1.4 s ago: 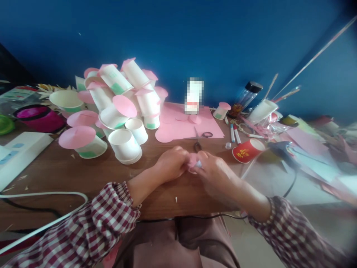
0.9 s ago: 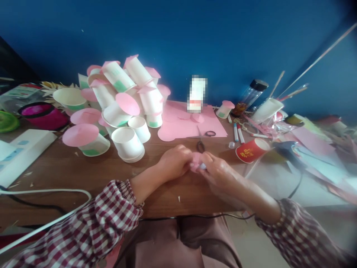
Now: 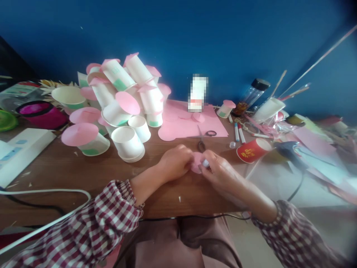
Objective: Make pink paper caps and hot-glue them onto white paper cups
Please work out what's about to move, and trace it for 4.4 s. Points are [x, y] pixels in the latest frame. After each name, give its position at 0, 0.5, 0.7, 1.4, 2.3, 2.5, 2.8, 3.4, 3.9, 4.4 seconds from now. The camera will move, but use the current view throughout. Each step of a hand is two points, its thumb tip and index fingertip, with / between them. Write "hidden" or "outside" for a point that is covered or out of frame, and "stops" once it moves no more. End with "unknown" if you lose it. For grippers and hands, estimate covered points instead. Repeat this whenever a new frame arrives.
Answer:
pink paper circle shaped into a cone cap: [197, 162] [197, 162] [196, 162] [200, 143] [196, 142] [196, 145] [197, 142] [197, 143] [197, 144] [196, 147]
white and blue glue stick: [205, 163] [227, 155] [224, 157] [236, 149] stops
left hand: [193, 164]/[192, 165] [193, 163]/[198, 152] [193, 164]/[193, 150] [194, 148]/[193, 145] [194, 147]/[191, 147] [196, 148]/[193, 144] [193, 145]/[192, 145] [193, 145]/[192, 146] [190, 143]/[189, 144] [190, 142]/[189, 146]
right hand: [202, 165]/[203, 166] [223, 157]/[229, 158] [222, 158]/[226, 159] [206, 148]/[205, 148] [201, 146]/[201, 149] [200, 146]/[201, 148] [206, 143]/[205, 145] [207, 144]/[208, 148] [206, 145]/[207, 150] [203, 148]/[207, 154]

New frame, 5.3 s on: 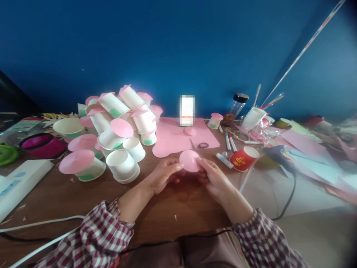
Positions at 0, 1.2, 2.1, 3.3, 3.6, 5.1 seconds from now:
pink paper circle shaped into a cone cap: [190, 161] [188, 154] [186, 154] [186, 156] [190, 158] [190, 159]
left hand: [185, 164]/[186, 167] [185, 162]/[184, 165] [189, 164]/[188, 163] [190, 164]/[188, 164] [192, 169]/[190, 168] [188, 165]/[186, 168]
right hand: [197, 158]/[203, 167] [195, 160]/[197, 161] [194, 161]/[195, 162] [194, 159]/[197, 160] [199, 159]/[201, 163] [200, 158]/[202, 163]

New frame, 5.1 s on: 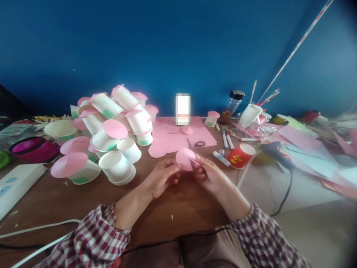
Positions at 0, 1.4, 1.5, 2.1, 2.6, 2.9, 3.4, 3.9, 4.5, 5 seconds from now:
right hand: [196, 158]/[198, 162] [187, 162]/[188, 163] [188, 162]/[189, 163] [188, 163]/[186, 166] [183, 167]/[183, 169] [184, 166]/[182, 167] [187, 165]/[185, 164] [185, 167]/[182, 165] [186, 165]/[184, 163] [187, 164]/[185, 165]

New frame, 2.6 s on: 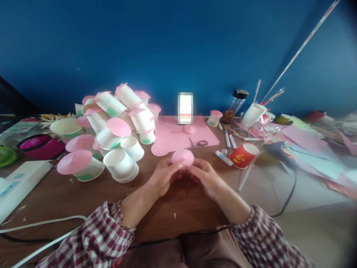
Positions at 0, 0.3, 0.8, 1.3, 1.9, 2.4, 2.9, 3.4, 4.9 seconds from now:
pink paper circle shaped into a cone cap: [182, 158] [183, 158] [186, 157] [184, 159] [186, 156] [187, 156] [191, 154] hidden [190, 129]
left hand: [186, 161]/[187, 161] [188, 162]/[187, 162] [189, 165]/[189, 166] [186, 161]/[187, 161] [187, 163]/[188, 162] [187, 163]/[187, 167] [188, 164]/[187, 168] [189, 167]/[188, 174] [192, 181]/[187, 186]
right hand: [187, 166]/[186, 168] [187, 165]/[185, 166] [190, 163]/[188, 163] [188, 165]/[185, 164] [189, 163]/[187, 162] [190, 163]/[188, 163] [192, 159]/[193, 160] [175, 134]/[178, 137] [163, 160]/[157, 158]

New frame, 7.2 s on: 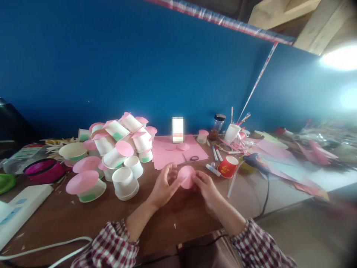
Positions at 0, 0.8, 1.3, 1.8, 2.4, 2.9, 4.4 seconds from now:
pink paper circle: [187, 177] [188, 191] [188, 192] [188, 191] [187, 191] [187, 191] [182, 190]
white and blue glue stick: [213, 170] [213, 170] [210, 171] [202, 183] [201, 191] [202, 188] [190, 192]
left hand: [182, 180]/[178, 166] [182, 192]/[182, 190] stops
right hand: [192, 175]/[191, 178] [195, 176]/[193, 173] [212, 173]/[210, 171] [203, 186]/[201, 182] [206, 187]/[200, 183] [202, 189]/[202, 186] [186, 197]/[185, 189]

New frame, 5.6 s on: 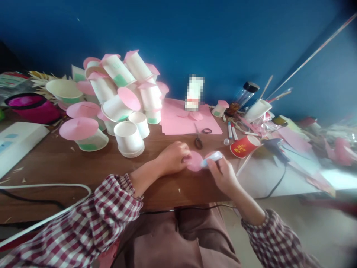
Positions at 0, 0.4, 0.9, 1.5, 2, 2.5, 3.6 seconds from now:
pink paper circle: [194, 161] [193, 160] [193, 161] [193, 161] [194, 161] [193, 158] [191, 137]
white and blue glue stick: [212, 158] [200, 162] [201, 159] [203, 160] [221, 160] [216, 140] [216, 139]
left hand: [189, 162]/[189, 162] [191, 161]/[190, 162] [190, 161]/[187, 163] [190, 161]/[188, 162] [190, 161]/[192, 159] [189, 160]/[191, 150] [191, 145]/[189, 142]
right hand: [208, 160]/[205, 161] [196, 166]/[196, 162] [198, 163]/[199, 163] [200, 163]/[200, 163] [217, 159]/[216, 159] [215, 143]/[216, 139] [198, 142]/[198, 147]

